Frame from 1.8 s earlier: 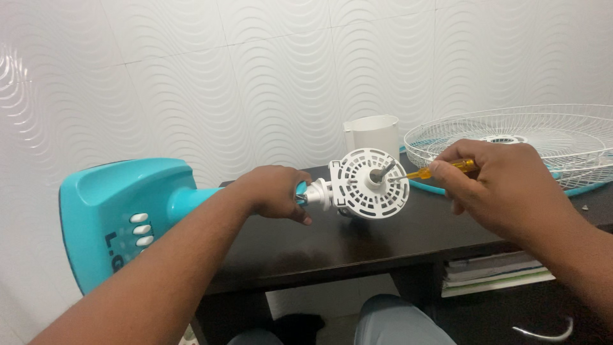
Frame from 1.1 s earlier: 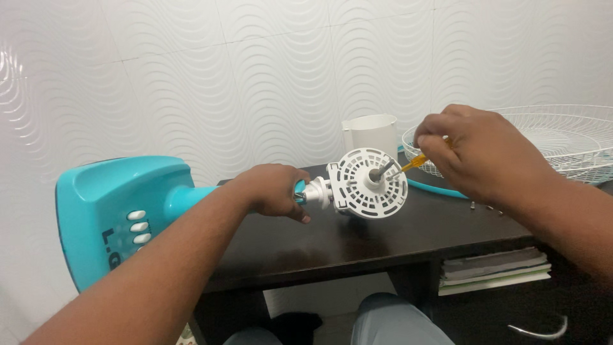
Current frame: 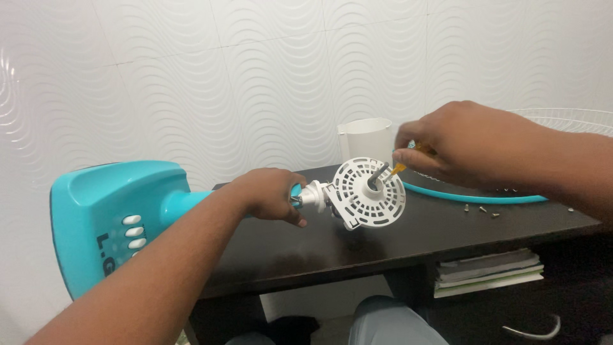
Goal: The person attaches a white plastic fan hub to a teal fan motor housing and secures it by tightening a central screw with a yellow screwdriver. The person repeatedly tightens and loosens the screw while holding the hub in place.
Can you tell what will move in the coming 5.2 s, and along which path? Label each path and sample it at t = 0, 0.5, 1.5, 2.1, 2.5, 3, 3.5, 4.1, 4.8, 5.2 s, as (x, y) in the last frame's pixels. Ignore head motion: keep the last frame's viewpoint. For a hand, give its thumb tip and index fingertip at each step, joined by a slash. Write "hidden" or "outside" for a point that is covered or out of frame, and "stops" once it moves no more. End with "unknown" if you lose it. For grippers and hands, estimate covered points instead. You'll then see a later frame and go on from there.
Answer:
yellow screwdriver: (401, 166) (409, 161) (402, 166) (403, 173) (400, 177) (396, 185) (394, 186) (396, 180) (388, 186) (392, 189)
right hand: (405, 161)/(412, 154) (404, 151)/(434, 157) (408, 158)/(423, 163) (413, 169)/(430, 178) (409, 180)/(425, 184) (414, 181)/(420, 186) (409, 194)/(406, 188) (404, 190)/(411, 186) (434, 183)/(415, 174) (393, 190)/(394, 189)

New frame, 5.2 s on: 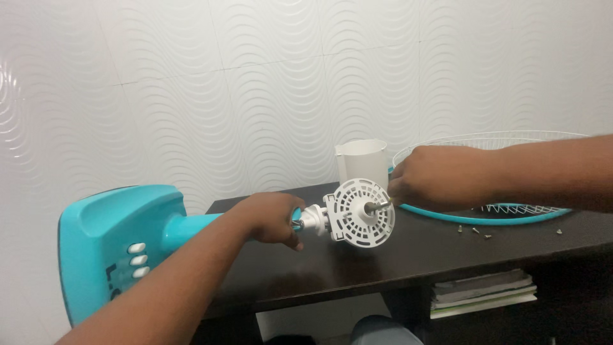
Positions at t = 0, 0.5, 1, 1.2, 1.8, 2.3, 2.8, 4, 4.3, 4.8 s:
yellow screwdriver: (389, 204) (396, 202) (430, 231) (412, 235) (413, 242) stops
right hand: (390, 206)/(391, 205) (406, 202)/(413, 201) (439, 237)/(439, 234) (413, 242)/(416, 232) (467, 221)/(476, 226) (481, 244)/(504, 243) (490, 239)/(503, 243) (490, 253)/(498, 257) (489, 258)/(495, 259) (483, 263)/(488, 266)

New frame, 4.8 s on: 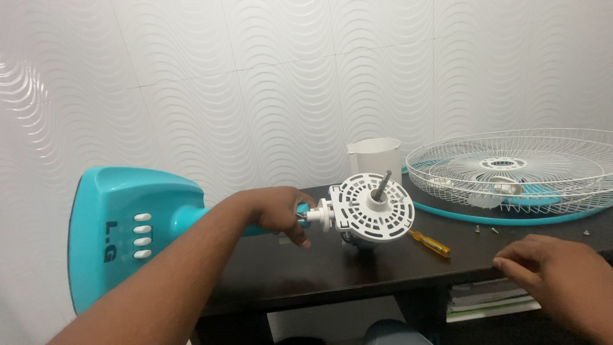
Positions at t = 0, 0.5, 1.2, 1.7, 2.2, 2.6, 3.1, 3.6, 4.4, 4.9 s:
small metal screw: hidden (475, 227) (381, 215) (381, 214) (380, 212) (381, 211) (383, 210) (384, 208) (380, 203) (379, 204)
left hand: (305, 249)/(312, 220) (304, 248)/(312, 221) (304, 249)/(311, 222) (306, 249)/(314, 219) (303, 244)/(308, 215) (305, 247)/(311, 223) (304, 246)/(311, 220) (303, 247)/(311, 222) (303, 251)/(306, 232) (301, 252)/(307, 232)
right hand: (500, 265)/(505, 267) (480, 233)/(482, 238) (381, 221)/(382, 214) (378, 225)/(379, 214) (382, 221)/(382, 214) (377, 224)/(389, 218) (376, 223)/(389, 220) (376, 219)/(394, 209) (381, 207)/(382, 193) (375, 205)/(387, 215)

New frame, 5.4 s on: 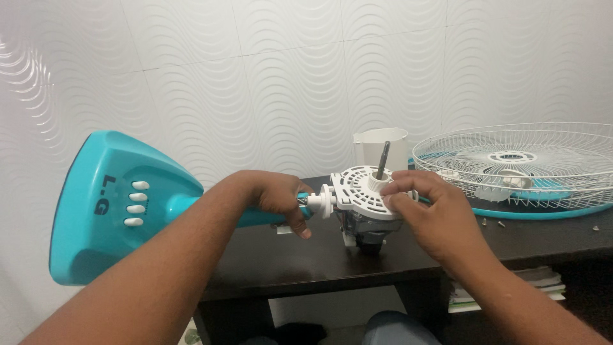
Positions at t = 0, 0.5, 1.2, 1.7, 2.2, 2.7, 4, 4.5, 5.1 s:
yellow screwdriver: hidden hidden (428, 230) (446, 190) (423, 147) (417, 140) (401, 139) stops
right hand: (389, 200)/(385, 200) (389, 198)/(383, 196) (438, 201)/(449, 190) (444, 195)/(448, 196) (420, 143)/(426, 128) (417, 140)/(424, 104) (389, 121)/(389, 115) (392, 124)/(385, 120) (392, 123)/(390, 115)

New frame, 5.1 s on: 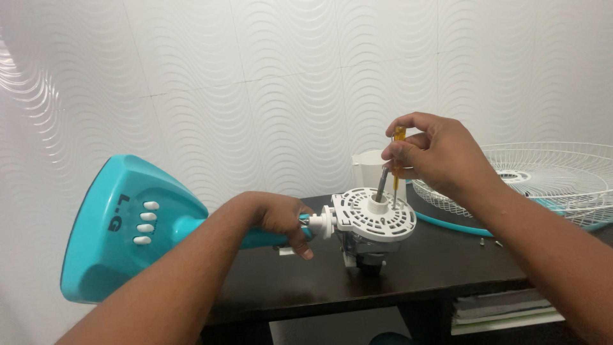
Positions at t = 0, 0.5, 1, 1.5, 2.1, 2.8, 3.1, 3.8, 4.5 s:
yellow screwdriver: (397, 163) (416, 163) (400, 173) (394, 175) (393, 175) (383, 176) stops
right hand: (391, 144)/(389, 137) (429, 118)/(418, 121) (405, 144)/(397, 134) (396, 144)/(387, 132) (395, 138)/(391, 142) (376, 144)/(375, 135) (379, 142)/(367, 137) (381, 146)/(387, 138) (373, 150)/(375, 141)

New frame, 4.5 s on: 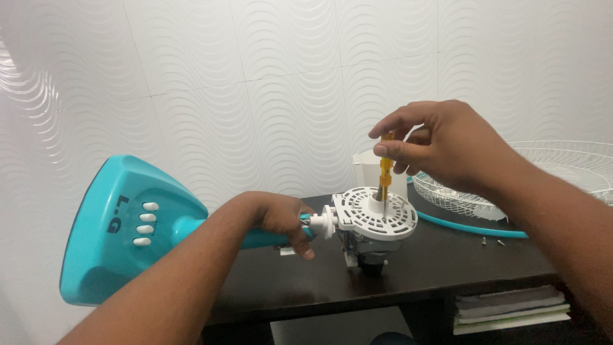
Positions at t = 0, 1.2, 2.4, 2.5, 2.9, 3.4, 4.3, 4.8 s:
teal table fan body with white hub: (194, 225) (193, 226) (208, 228) stops
yellow screwdriver: (386, 174) (398, 175) (408, 253) (407, 251) stops
left hand: (308, 260)/(312, 240) (309, 258)/(310, 238) (304, 244)/(308, 218) stops
right hand: (376, 149)/(378, 140) (396, 162)/(402, 160) (417, 257)/(416, 271) (417, 261)/(419, 265) (412, 263)/(417, 278) (414, 257)/(407, 273) (414, 271)/(411, 255) (411, 272)/(408, 256)

